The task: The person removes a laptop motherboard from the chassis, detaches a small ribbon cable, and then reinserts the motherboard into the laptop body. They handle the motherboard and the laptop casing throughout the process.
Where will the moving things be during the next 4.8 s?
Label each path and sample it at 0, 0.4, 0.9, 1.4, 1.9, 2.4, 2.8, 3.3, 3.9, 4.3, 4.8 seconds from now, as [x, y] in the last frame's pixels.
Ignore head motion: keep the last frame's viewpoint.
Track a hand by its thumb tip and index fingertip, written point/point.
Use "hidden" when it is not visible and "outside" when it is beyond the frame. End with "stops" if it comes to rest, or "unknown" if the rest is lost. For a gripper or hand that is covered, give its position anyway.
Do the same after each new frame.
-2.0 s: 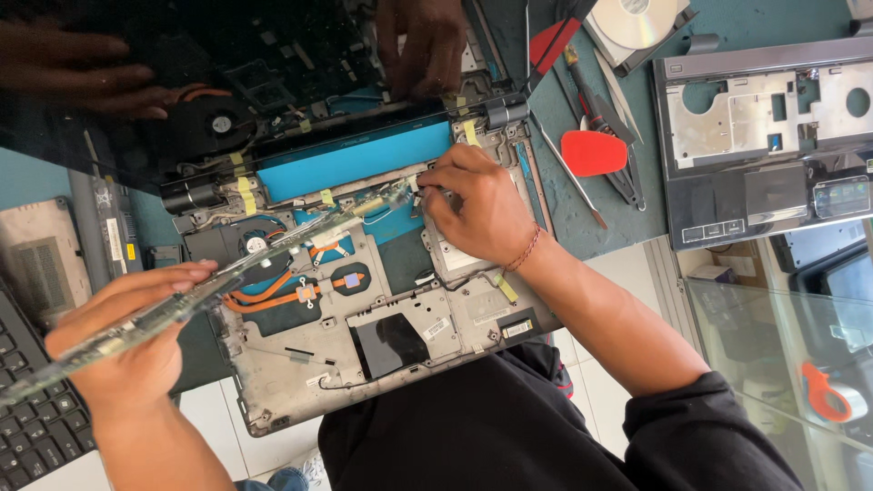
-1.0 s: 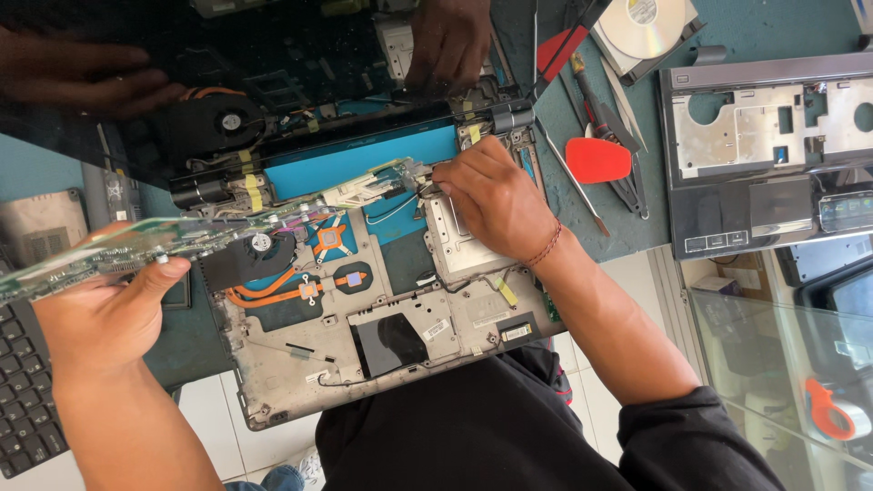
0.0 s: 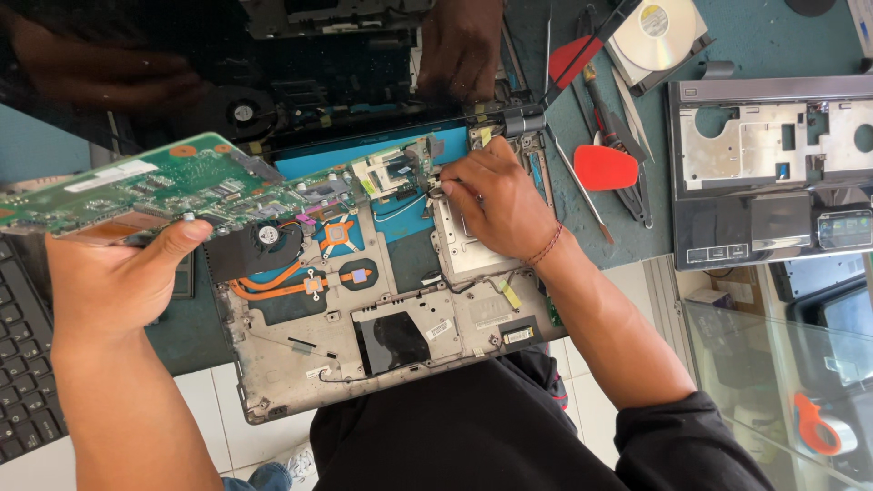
green laptop motherboard: [232, 199] [231, 191] [232, 184] [234, 177] [235, 170] [238, 170] [233, 176] [239, 182] [242, 187] stops
left hand: [197, 217]/[169, 244] [196, 214]/[166, 250] [198, 199]/[182, 187] [196, 193]/[149, 234] [190, 184]/[166, 184] [190, 191]/[165, 144] [188, 202]/[155, 145] [194, 210]/[166, 156] [200, 215]/[174, 164] [199, 212]/[174, 165] [206, 216]/[137, 295]

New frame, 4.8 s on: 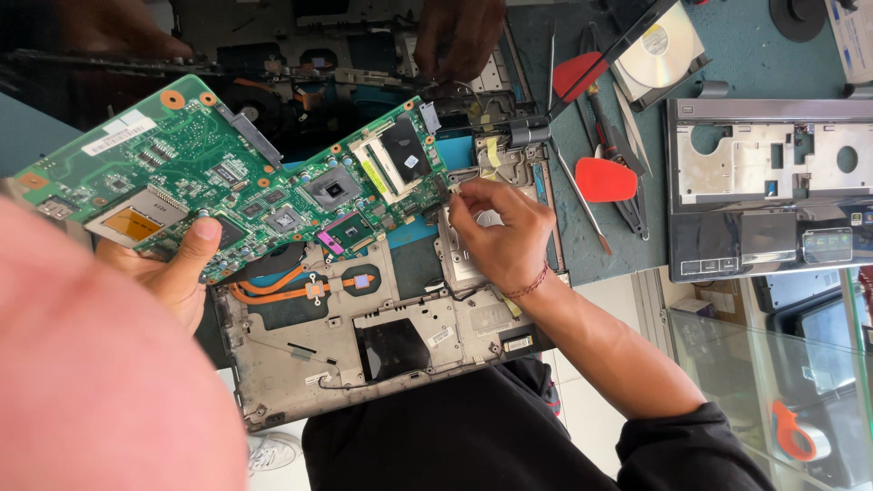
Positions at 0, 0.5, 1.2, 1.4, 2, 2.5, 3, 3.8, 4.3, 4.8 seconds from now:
green laptop motherboard: [254, 194] [271, 231] [276, 243] [279, 244] [298, 248] stops
thin gray cable with white connector: [461, 175] [463, 192] stops
left hand: [214, 220]/[141, 301] [221, 272]/[77, 222] [232, 286]/[184, 262] [238, 288]/[176, 255] [250, 291]/[182, 284] [441, 216]/[438, 222] [441, 241]/[447, 228] [442, 231]/[438, 220] stops
right hand: [457, 193]/[461, 189] [452, 214]/[453, 207] [458, 225]/[457, 216] [462, 229]/[459, 220] [467, 233]/[467, 219] [451, 233]/[461, 224] stops

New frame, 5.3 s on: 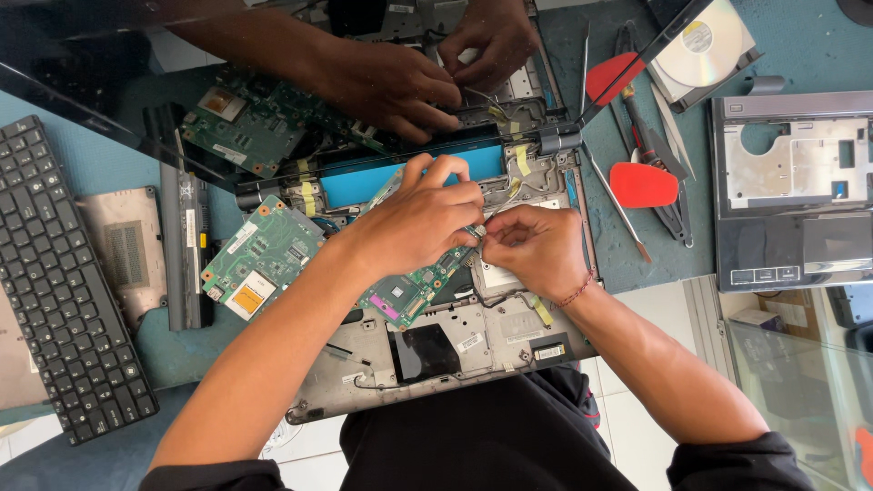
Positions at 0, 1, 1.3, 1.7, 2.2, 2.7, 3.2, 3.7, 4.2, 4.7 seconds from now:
thin gray cable with white connector: [501, 205] [501, 204] [503, 205] [504, 205] [503, 205] [502, 205] [505, 204] [526, 199] [519, 206] [513, 189]
right hand: [483, 240]/[491, 229] [485, 229]/[486, 235] [487, 227]/[486, 235] [486, 224]/[488, 235] [489, 228]/[487, 236] [487, 232]/[486, 236] [493, 228]/[491, 234] [532, 203]/[529, 218] [523, 213]/[519, 219] [502, 223]/[481, 220]

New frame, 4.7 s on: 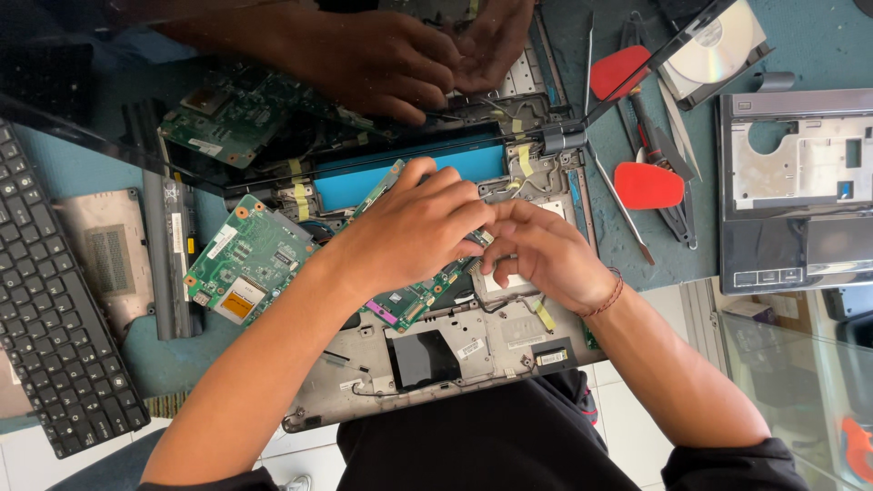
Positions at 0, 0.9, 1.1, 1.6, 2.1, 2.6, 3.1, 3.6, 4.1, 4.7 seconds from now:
green laptop motherboard: [329, 259] [311, 319] [314, 312] [325, 280] [336, 265] stops
thin gray cable with white connector: [516, 194] [506, 200] [508, 200] [504, 206] [500, 209] [494, 216] [497, 215] [506, 211] [509, 202] [509, 199]
left hand: [483, 255]/[472, 229] [485, 239]/[487, 253] [477, 237]/[474, 253] [475, 246]/[447, 237] [475, 249]/[454, 231] [476, 247]/[460, 233] [476, 251]/[460, 237] [479, 258]/[465, 244] [478, 256]/[465, 247] [478, 251]/[466, 238]
right hand: [504, 229]/[482, 225] [505, 264]/[497, 263] [500, 251]/[487, 248] [478, 223]/[481, 214] [512, 216]/[496, 214] [491, 235]/[487, 229] [494, 228]/[500, 232] [491, 232]/[489, 239] [493, 237]/[503, 224] [489, 233]/[502, 221]

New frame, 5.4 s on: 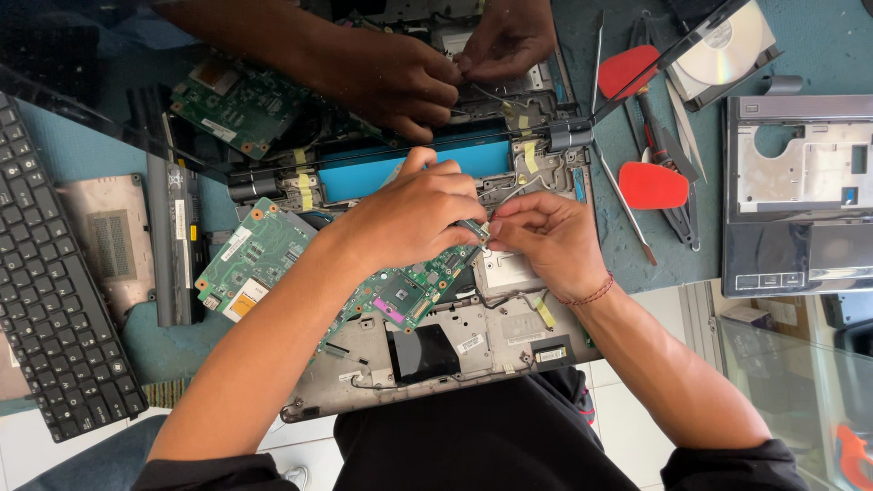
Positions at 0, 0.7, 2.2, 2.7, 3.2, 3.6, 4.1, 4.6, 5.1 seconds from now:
green laptop motherboard: [338, 254] [341, 256] [338, 255] [335, 272] [328, 271] [310, 269] [307, 251] [309, 229] [312, 223]
thin gray cable with white connector: [511, 196] [510, 203] [503, 207] [492, 215] [484, 205] [483, 208] [492, 211] [499, 208] hidden
left hand: [481, 246]/[472, 228] [480, 249]/[476, 235] [469, 242]/[469, 227] [222, 303]/[140, 279] [258, 328]/[200, 313] [235, 331]/[158, 320] [211, 304]/[146, 297] [217, 286]/[154, 263] [211, 282]/[145, 270]
right hand: [488, 229]/[496, 215] [493, 238]/[493, 238] [497, 229]/[500, 210] [489, 233]/[494, 213] [490, 236]/[481, 214] [488, 241]/[481, 217] [490, 245]/[484, 223] [491, 243]/[489, 221] [494, 239]/[490, 215]

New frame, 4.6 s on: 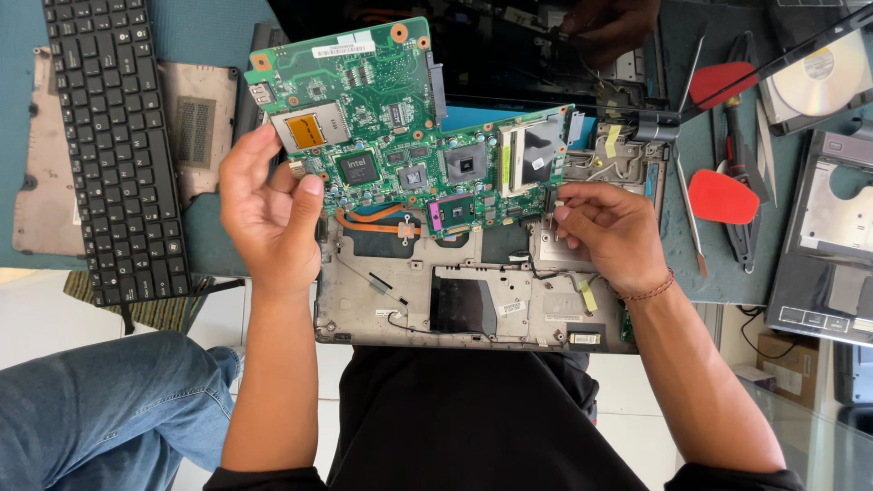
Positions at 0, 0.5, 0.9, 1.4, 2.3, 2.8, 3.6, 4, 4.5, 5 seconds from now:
green laptop motherboard: [404, 147] [410, 141] [416, 130] [410, 119] [406, 127] [415, 123] [425, 157] [427, 129] [430, 188] [421, 167]
left hand: [311, 176]/[263, 136] [308, 170]/[257, 138] [303, 137]/[249, 111] [303, 136]/[254, 84] [294, 133]/[282, 120] [292, 139]/[276, 121] [318, 144]/[310, 128] [307, 126]/[296, 107] [312, 186]/[294, 173] [302, 168]/[281, 150]
right hand: [559, 213]/[561, 192] [563, 209]/[564, 185] [563, 203]/[567, 171] [550, 202]/[562, 153] [456, 206]/[441, 167] [464, 207]/[458, 180] [463, 202]/[475, 201] [498, 205]/[493, 212] [562, 187]/[592, 137] [554, 171]/[552, 165]

